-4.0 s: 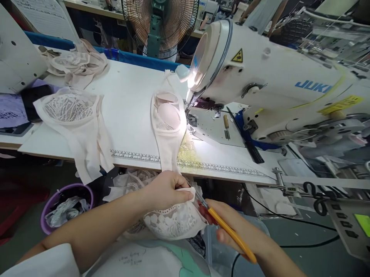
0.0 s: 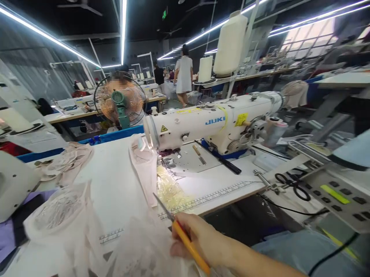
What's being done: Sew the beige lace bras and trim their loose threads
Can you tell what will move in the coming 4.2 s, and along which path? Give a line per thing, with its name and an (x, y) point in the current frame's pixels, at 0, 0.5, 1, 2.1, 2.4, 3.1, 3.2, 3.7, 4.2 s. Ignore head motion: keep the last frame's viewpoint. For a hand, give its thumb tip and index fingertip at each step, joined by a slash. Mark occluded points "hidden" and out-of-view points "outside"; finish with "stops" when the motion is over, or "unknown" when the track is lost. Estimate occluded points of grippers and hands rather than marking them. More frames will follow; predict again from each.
scissors with orange and red handles: (178, 228) (171, 230) (163, 233) (158, 242) (155, 241) (151, 247) (151, 246) outside outside

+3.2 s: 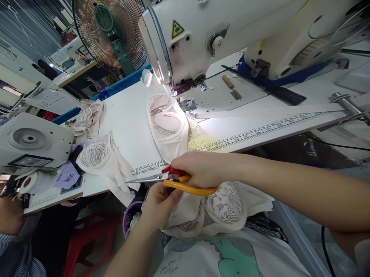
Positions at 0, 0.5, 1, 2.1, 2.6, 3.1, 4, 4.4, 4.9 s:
scissors with orange and red handles: (171, 179) (218, 206) (211, 204) (226, 190) (275, 178) (266, 192) (255, 210) (262, 176) (249, 182)
beige lace bra: (191, 209) (182, 210) (178, 212) (195, 222) (204, 209) (206, 223) (203, 219) (219, 215) (213, 218)
left hand: (184, 189)/(184, 187) (175, 188)/(174, 193) (174, 189)/(173, 194) (196, 202)/(191, 199) (187, 198)/(191, 198) (202, 202)/(204, 207) (188, 190)/(188, 172) (213, 187)/(217, 160) (221, 190)/(217, 177)
right hand: (182, 186)/(187, 178) (221, 226)/(233, 214) (213, 225)/(230, 218) (209, 205)/(213, 198) (239, 185)/(250, 191) unknown

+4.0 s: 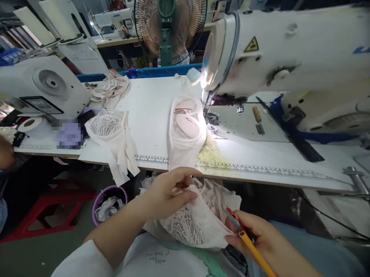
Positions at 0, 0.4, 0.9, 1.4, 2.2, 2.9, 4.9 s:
scissors with orange and red handles: (243, 235) (266, 208) (257, 208) (261, 205) (256, 203) (219, 211) hidden
beige lace bra: (194, 223) (212, 225) (206, 226) (207, 224) (193, 216) (185, 212) (181, 221)
left hand: (193, 192)/(199, 176) (219, 199)/(237, 177) (224, 205)/(223, 192) (210, 192)/(212, 198) (204, 192)/(192, 198) (171, 191)/(183, 190) (172, 217)/(154, 226)
right hand: (223, 229)/(240, 237) (237, 210)/(236, 202) (226, 199)/(233, 200) (252, 226)/(238, 194) (271, 237)/(240, 216) (205, 209)/(224, 211) unknown

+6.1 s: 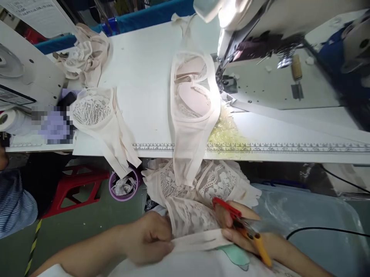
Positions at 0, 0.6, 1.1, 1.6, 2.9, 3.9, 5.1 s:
scissors with orange and red handles: (247, 231) (229, 182) (233, 179) (244, 206) (253, 227) (323, 219) (299, 202)
beige lace bra: (194, 225) (193, 193) (214, 202) (217, 209) (207, 216) (243, 229) (233, 223)
right hand: (225, 230)/(233, 228) (213, 189)/(223, 185) (219, 189)/(225, 185) (231, 205)/(248, 209) (236, 218)/(241, 226) (264, 214)/(262, 202) (245, 199)/(254, 197)

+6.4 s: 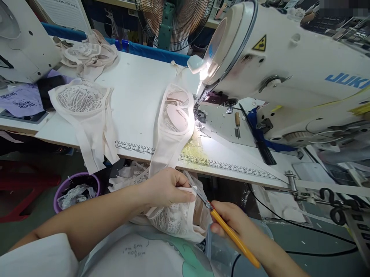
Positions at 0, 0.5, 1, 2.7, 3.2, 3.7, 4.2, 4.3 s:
scissors with orange and red handles: (214, 214) (218, 208) (197, 217) (221, 210) (223, 210) (225, 211) (227, 212) (229, 211)
beige lace bra: (176, 215) (176, 211) (156, 209) (156, 212) (159, 208) (161, 194) (196, 202) (201, 202)
left hand: (196, 200)/(182, 198) (192, 192)/(177, 191) (143, 178)/(137, 179) (128, 172)/(121, 172) (113, 186)/(112, 185) (127, 165)/(131, 158) (203, 198)/(195, 203) (204, 196)/(196, 202)
right hand: (206, 228)/(219, 227) (203, 218)/(199, 205) (197, 217)/(204, 223) (201, 207)/(205, 204) unknown

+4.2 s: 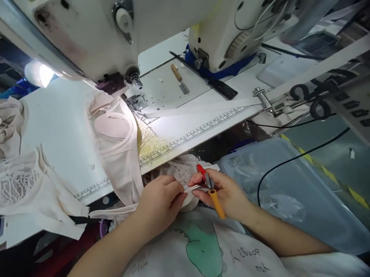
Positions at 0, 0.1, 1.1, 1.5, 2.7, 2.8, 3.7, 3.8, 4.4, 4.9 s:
scissors with orange and red handles: (210, 189) (212, 187) (205, 187) (203, 188) (207, 201) (208, 203) (211, 203) (211, 203) (189, 216) (181, 226)
beige lace bra: (179, 202) (183, 199) (176, 202) (173, 202) (170, 223) (170, 222) (149, 235) (147, 241) (135, 265) outside
left hand: (184, 191)/(181, 201) (182, 191)/(180, 200) (170, 187)/(170, 196) (168, 186)/(165, 195) (172, 190)/(174, 193) (172, 189)/(175, 189) outside/(100, 273) outside/(99, 276) outside outside
right hand: (193, 193)/(196, 187) (192, 193)/(196, 185) (199, 209)/(209, 186) (198, 210)/(211, 189) (191, 198)/(196, 195) (191, 201)/(200, 201) unknown

